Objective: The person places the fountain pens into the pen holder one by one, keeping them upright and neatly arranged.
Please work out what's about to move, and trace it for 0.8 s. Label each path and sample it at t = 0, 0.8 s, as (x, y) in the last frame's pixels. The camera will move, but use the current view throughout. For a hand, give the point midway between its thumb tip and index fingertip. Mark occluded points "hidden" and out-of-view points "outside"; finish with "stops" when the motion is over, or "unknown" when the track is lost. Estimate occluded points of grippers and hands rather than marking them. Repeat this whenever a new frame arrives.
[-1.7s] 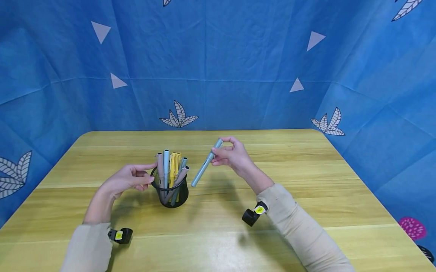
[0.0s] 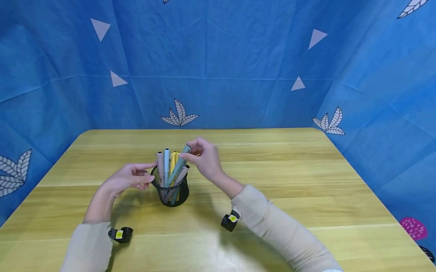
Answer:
light blue-green fountain pen: (178, 167) (174, 176)
right hand: (185, 150) (178, 160)

